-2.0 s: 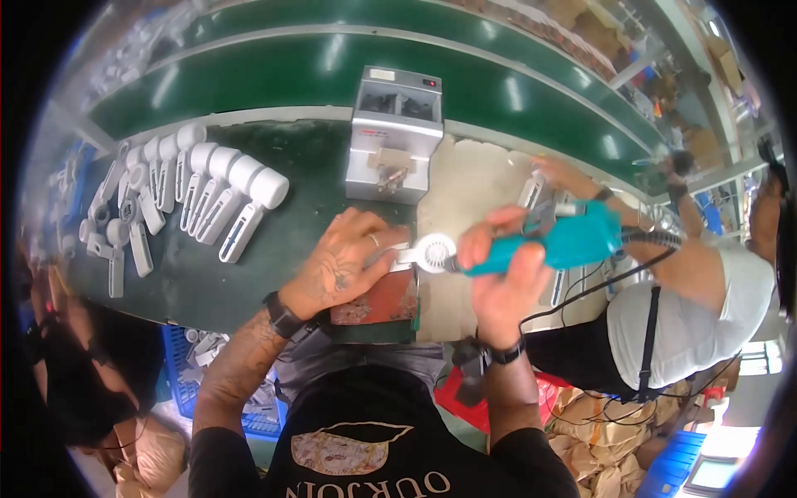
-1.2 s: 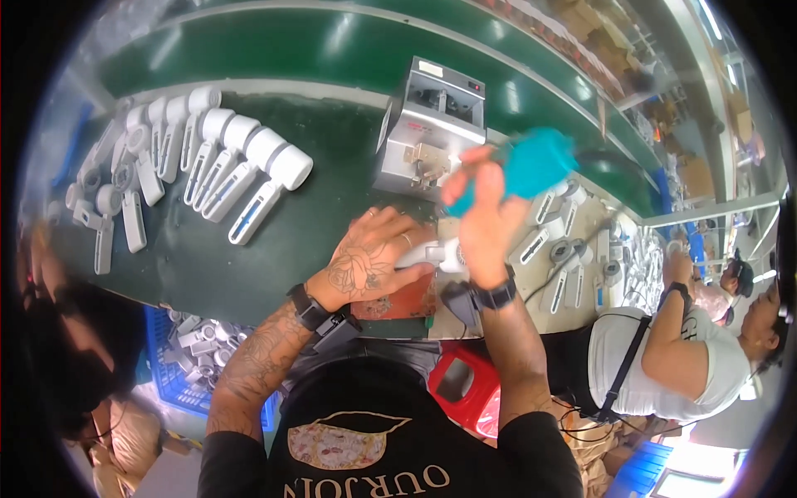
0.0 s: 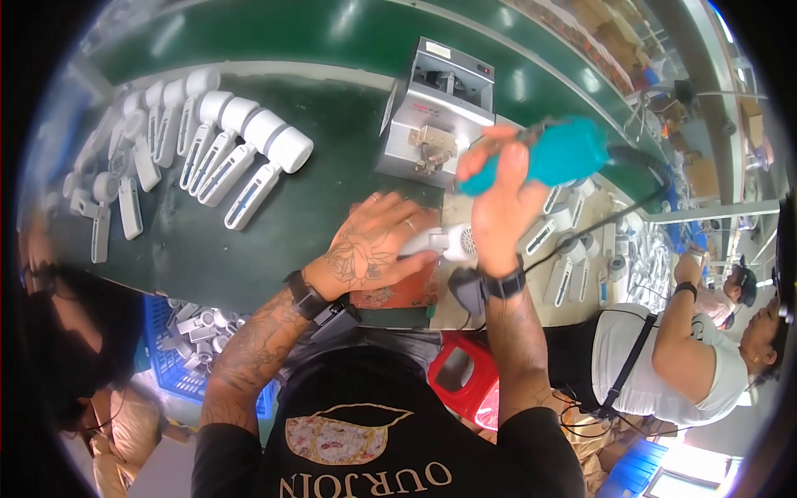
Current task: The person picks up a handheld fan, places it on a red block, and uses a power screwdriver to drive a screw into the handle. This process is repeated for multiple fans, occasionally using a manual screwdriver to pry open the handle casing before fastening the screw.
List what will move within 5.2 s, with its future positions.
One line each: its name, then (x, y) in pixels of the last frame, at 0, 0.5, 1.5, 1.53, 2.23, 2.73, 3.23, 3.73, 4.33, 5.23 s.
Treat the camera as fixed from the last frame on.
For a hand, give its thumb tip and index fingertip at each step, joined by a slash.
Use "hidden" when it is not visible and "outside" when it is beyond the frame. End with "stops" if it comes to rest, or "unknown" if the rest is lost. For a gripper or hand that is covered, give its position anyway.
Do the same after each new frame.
teal power screwdriver: (542, 157) (513, 134) (545, 238) (545, 236) (527, 232) (569, 302) (544, 304) (525, 296) (530, 313) (565, 295)
white handheld fan: (436, 243) (428, 243) (434, 241) (434, 241) (430, 243) (447, 262) (246, 204) (120, 248) (117, 230) (117, 230)
white handheld fan: hidden hidden hidden hidden hidden hidden hidden (504, 197) (504, 197) (478, 245)
left hand: (426, 256)/(433, 224) (420, 253)/(431, 222) (406, 258)/(434, 219) (406, 258)/(434, 219) (405, 257)/(435, 221) (425, 284)/(443, 250) (251, 234)/(224, 212) (131, 265)/(117, 268) (186, 198)/(168, 180) (455, 254)/(460, 240)
right hand: (509, 141)/(482, 138) (480, 120)/(460, 126) (526, 236)/(497, 207) (526, 235)/(495, 207) (495, 230)/(474, 222) (578, 305)/(534, 268) (550, 314)/(514, 281) (521, 310)/(490, 273) (509, 330)/(487, 287) (560, 299)/(531, 266)

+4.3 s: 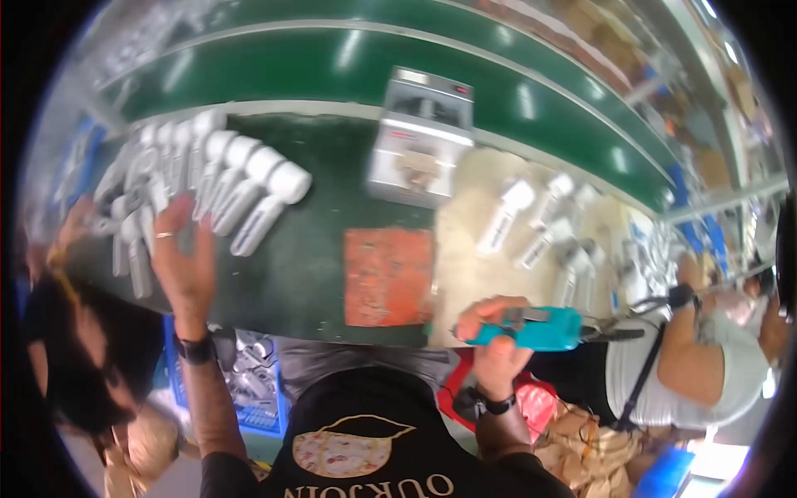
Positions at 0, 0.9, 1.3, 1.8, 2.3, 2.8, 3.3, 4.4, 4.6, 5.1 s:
teal power screwdriver: (529, 330) (567, 312) (537, 175) (488, 137) (525, 219) (513, 212) (510, 145) (519, 248) (521, 245) (553, 273)
white handheld fan: (507, 214) (482, 267) (442, 274) (423, 263) (434, 264) (434, 263) (431, 262) (431, 266) (435, 264) (437, 294)
left hand: (212, 221)/(196, 204) (462, 276)/(466, 262) (431, 284)/(436, 254) (429, 281)/(438, 248) (432, 278)/(438, 243) (432, 276)/(438, 243) (431, 276)/(438, 245) (426, 273)/(437, 247) (426, 272)/(437, 250) (420, 302)/(435, 277)
right hand: (505, 346)/(489, 306) (560, 316)/(534, 286) (515, 163)/(491, 155) (457, 131)/(446, 138) (496, 213)/(480, 195) (482, 210)/(468, 212) (484, 133)/(465, 137) (491, 245)/(474, 235) (489, 245)/(473, 241) (560, 267)/(518, 248)

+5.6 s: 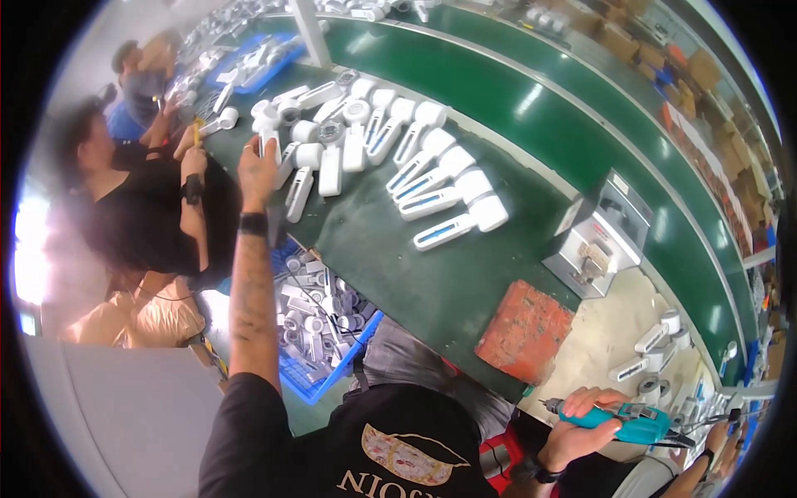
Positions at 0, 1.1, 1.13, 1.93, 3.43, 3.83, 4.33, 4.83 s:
teal power screwdriver: (616, 421) (622, 434) (628, 429) (634, 247) (649, 264) (634, 257) (630, 345) (623, 334)
white handheld fan: (640, 365) (605, 359) (595, 357) (541, 325) (551, 327) stops
left hand: (265, 144)/(251, 140) (596, 357)/(600, 348) (583, 354)/(587, 344) (539, 342)/(557, 317) (542, 337)/(558, 315) (539, 335)/(557, 313) stops
right hand: (618, 424)/(600, 397) (611, 435)/(603, 399) (618, 432)/(608, 395) (618, 234)/(605, 232) (635, 245)/(621, 240) (619, 244)/(606, 242) (615, 332)/(600, 315) (601, 322)/(588, 319)

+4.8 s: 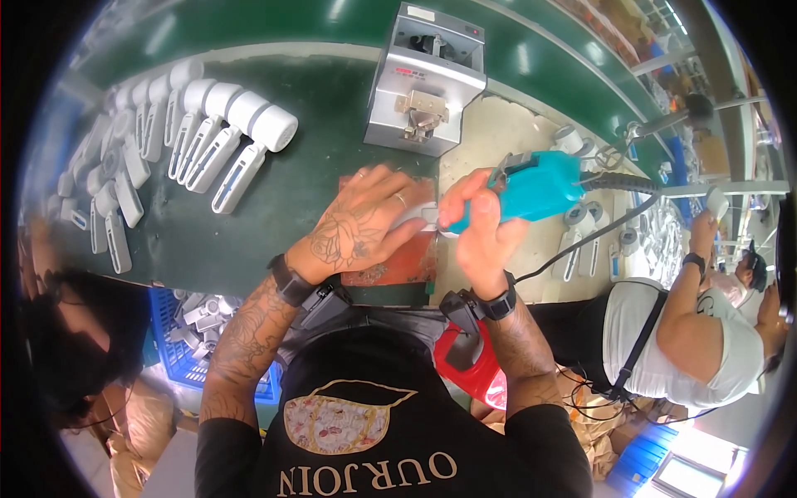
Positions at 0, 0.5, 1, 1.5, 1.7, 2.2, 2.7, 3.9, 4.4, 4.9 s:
teal power screwdriver: (521, 193) (612, 279) (574, 276) (569, 313) (574, 328) (565, 279) (521, 86) (521, 179) (520, 161) (483, 75)
white handheld fan: (421, 217) (372, 237) (101, 154) hidden hidden hidden hidden hidden hidden hidden
white handheld fan: hidden hidden hidden (532, 189) (529, 186) (456, 212) (418, 222) (424, 225) (427, 224) (410, 225)
left hand: (412, 226)/(424, 193) (353, 265)/(347, 226) (116, 154)/(107, 146) (538, 207)/(520, 186) (546, 199)/(527, 177) (437, 224)/(435, 200) (419, 240)/(425, 200) (420, 241)/(417, 204) (422, 240)/(422, 203) (414, 231)/(423, 198)
right hand: (479, 191)/(462, 191) (653, 296)/(608, 246) (582, 287)/(541, 251) (552, 334)/(527, 285) (553, 350)/(533, 294) (557, 298)/(517, 252) (488, 67)/(464, 69) (485, 178)/(468, 167) (485, 153)/(465, 152) (452, 66)/(437, 73)

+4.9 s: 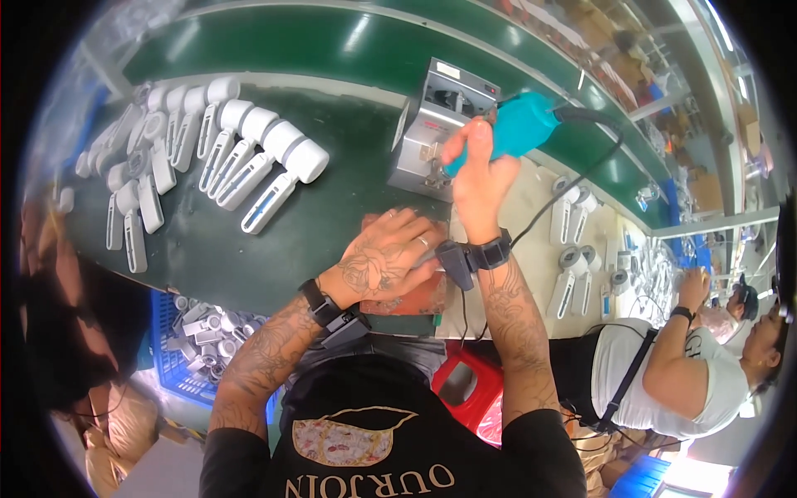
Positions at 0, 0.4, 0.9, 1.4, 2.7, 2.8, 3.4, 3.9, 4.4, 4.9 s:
teal power screwdriver: (504, 132) (546, 241) (531, 251) (530, 251) (551, 330) (558, 340) (570, 293) (558, 173) (495, 127) (526, 195)
white handheld fan: (432, 258) (445, 256) (443, 258) (439, 258) (70, 214) stops
white handheld fan: (562, 208) (562, 208) (562, 208) (562, 208) (562, 208) (562, 208) (523, 229) (442, 256) (431, 241) (436, 243)
left hand: (432, 264)/(442, 235) (434, 263)/(440, 238) (433, 268)/(441, 241) (430, 267)/(441, 239) (546, 225)/(544, 211) (570, 213)/(557, 199) (516, 234)/(516, 220) (429, 264)/(433, 240) (425, 258)/(437, 227) (433, 256)/(436, 226)
right hand: (481, 123)/(466, 127) (532, 236)/(501, 216) (506, 249)/(487, 237) (512, 246)/(495, 236) (553, 345)/(525, 287) (553, 361)/(529, 302) (560, 297)/(551, 270) (542, 165)/(505, 149) (466, 121)/(452, 125) (499, 188)/(477, 178)

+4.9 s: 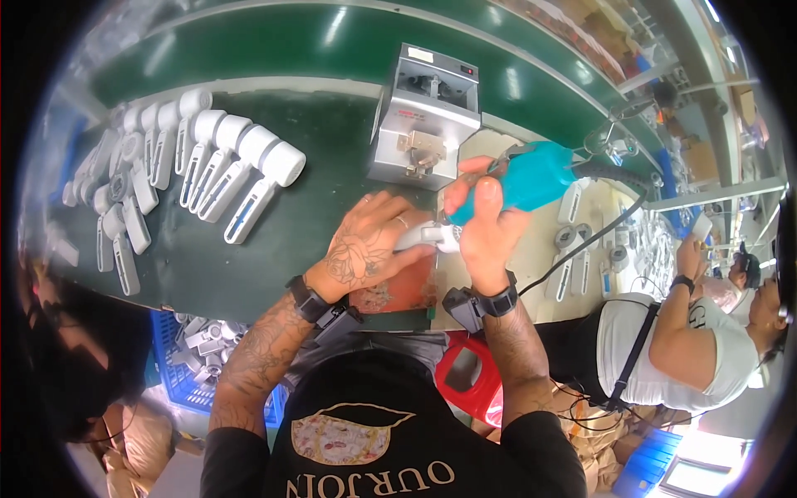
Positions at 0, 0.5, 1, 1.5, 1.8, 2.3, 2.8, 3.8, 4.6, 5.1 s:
teal power screwdriver: (517, 182) (505, 183) (493, 110) (536, 209) (520, 213) (506, 205) (598, 293) (563, 320) (539, 273) (555, 254)
white handheld fan: (427, 235) (425, 236) (418, 235) (432, 232) (428, 236) (416, 232) (298, 202) hidden hidden hidden
white handheld fan: hidden hidden hidden hidden hidden hidden (526, 207) (526, 207) (450, 256) (436, 259)
left hand: (425, 248)/(426, 218) (427, 250)/(422, 220) (418, 249)/(429, 217) (422, 243)/(431, 215) (419, 247)/(428, 219) (418, 242)/(424, 215) (290, 240)/(276, 210) (534, 222)/(511, 205) (434, 263)/(442, 243) (426, 269)/(431, 246)
right hand: (487, 177)/(464, 166) (481, 182)/(459, 182) (464, 102)/(448, 103) (514, 201)/(483, 183) (496, 213)/(471, 197) (478, 206)/(460, 206) (623, 309)/(576, 263) (543, 338)/(519, 296) (518, 277)/(503, 251) (543, 263)/(501, 220)

